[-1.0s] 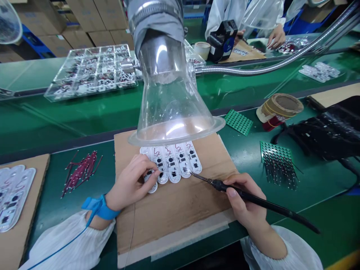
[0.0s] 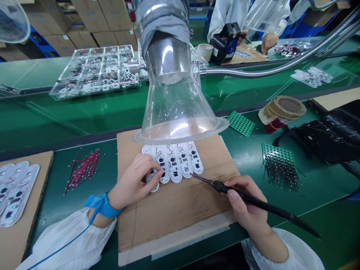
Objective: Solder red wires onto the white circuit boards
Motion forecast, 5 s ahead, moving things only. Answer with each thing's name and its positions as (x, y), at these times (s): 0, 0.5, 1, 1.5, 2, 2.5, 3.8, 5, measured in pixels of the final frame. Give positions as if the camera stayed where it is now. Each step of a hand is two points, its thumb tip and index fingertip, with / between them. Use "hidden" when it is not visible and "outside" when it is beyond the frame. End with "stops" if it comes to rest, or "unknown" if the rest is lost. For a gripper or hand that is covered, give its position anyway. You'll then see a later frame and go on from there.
black soldering iron: (234, 192) (230, 193) (231, 193) (224, 197) (221, 197) (220, 197) (210, 197) (206, 198)
thin solder wire: (136, 208) (136, 208) (135, 208) (130, 209) (130, 209) (130, 209) (121, 212) (119, 213)
left hand: (159, 169)/(160, 174) (160, 170)/(160, 175) (158, 171)/(158, 175) (153, 171)/(154, 175) (154, 171)/(154, 175) (154, 172)/(154, 176) (144, 176)/(141, 178) (143, 176)/(142, 179)
right hand: (225, 187)/(224, 185) (221, 189)/(221, 187) (223, 191)/(223, 187) (216, 193)/(216, 189) (213, 194)/(212, 190) (212, 194)/(211, 190) (203, 193)/(202, 188) (199, 196)/(197, 189)

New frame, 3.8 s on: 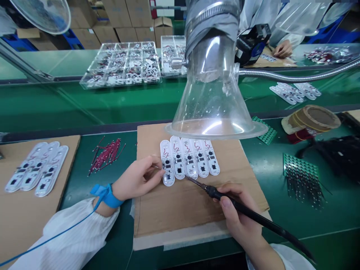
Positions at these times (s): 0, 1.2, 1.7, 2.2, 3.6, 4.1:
black soldering iron: (228, 201) (224, 201) (220, 201) (220, 199) (211, 204) (210, 204)
thin solder wire: (141, 201) (139, 202) (138, 203) (124, 204) (122, 211) (122, 211)
left hand: (162, 170)/(160, 172) (162, 171)/(161, 173) (161, 171)/(162, 172) (150, 169)/(150, 172) (152, 176)/(152, 179) (151, 177)/(151, 179)
right hand: (220, 196)/(219, 191) (216, 198)/(215, 191) (212, 199)/(211, 193) (215, 197)/(213, 190) (204, 202)/(204, 195) (202, 203)/(202, 195)

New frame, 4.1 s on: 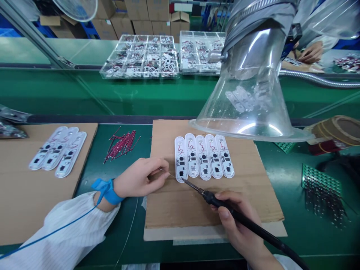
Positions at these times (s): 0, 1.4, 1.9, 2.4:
black soldering iron: (226, 208) (277, 158) (300, 191) (319, 218)
thin solder wire: (137, 202) (99, 123) (112, 164) (149, 179)
brown cardboard sheet: (208, 177) (175, 141) (184, 179) (212, 186)
white oval circuit board: (181, 159) (131, 116) (112, 107) (112, 107)
white oval circuit board: (191, 155) (146, 113) (129, 106) (129, 106)
white oval circuit board: (202, 157) (160, 115) (145, 106) (145, 106)
white oval circuit board: (214, 156) (174, 113) (161, 107) (161, 107)
white oval circuit board: (225, 156) (189, 113) (175, 106) (175, 106)
left hand: (166, 172)/(165, 175) (116, 125)/(119, 130) (112, 168)/(121, 165) (158, 179)/(148, 185)
right hand: (217, 206)/(216, 198) (271, 150)/(264, 137) unknown

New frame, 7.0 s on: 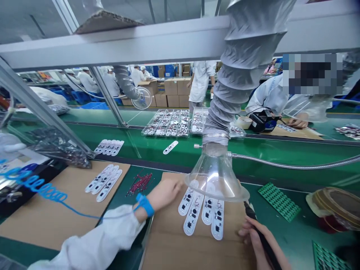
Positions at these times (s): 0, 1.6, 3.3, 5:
black soldering iron: (259, 231) (225, 228) hidden hidden
white oval circuit board: (208, 207) (210, 214) (207, 214) (207, 214)
left hand: (177, 179)/(176, 185) (110, 186)/(104, 187) (165, 199)/(165, 202) unknown
right hand: (247, 223)/(241, 219) (205, 235)/(214, 209) unknown

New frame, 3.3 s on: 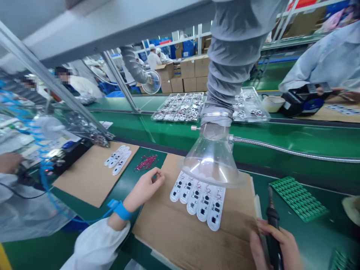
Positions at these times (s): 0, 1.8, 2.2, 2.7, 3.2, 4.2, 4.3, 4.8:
black soldering iron: hidden hidden hidden hidden hidden (283, 246) (282, 241) (262, 243)
thin solder wire: hidden hidden hidden hidden hidden (153, 193) (157, 192) (161, 193)

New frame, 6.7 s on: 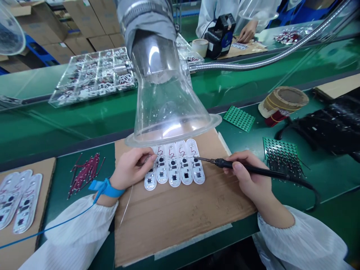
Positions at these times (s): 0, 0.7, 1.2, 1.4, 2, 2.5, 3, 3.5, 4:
black soldering iron: (235, 165) (235, 168) (228, 164) (224, 165) (223, 166) (220, 167) (223, 167) (213, 166) (214, 165)
left hand: (153, 155)/(153, 157) (149, 151)/(148, 156) (148, 151)/(147, 157) (150, 151)/(149, 157) (149, 151)/(148, 157) (152, 152)/(149, 160) (142, 147)/(142, 152) stops
right hand: (230, 161)/(228, 161) (232, 164)/(229, 164) (225, 159)/(221, 162) (220, 161)/(217, 162) (220, 161)/(216, 162) (214, 164)/(211, 163) (219, 163)/(216, 163) (206, 163)/(204, 162) (210, 161)/(207, 162)

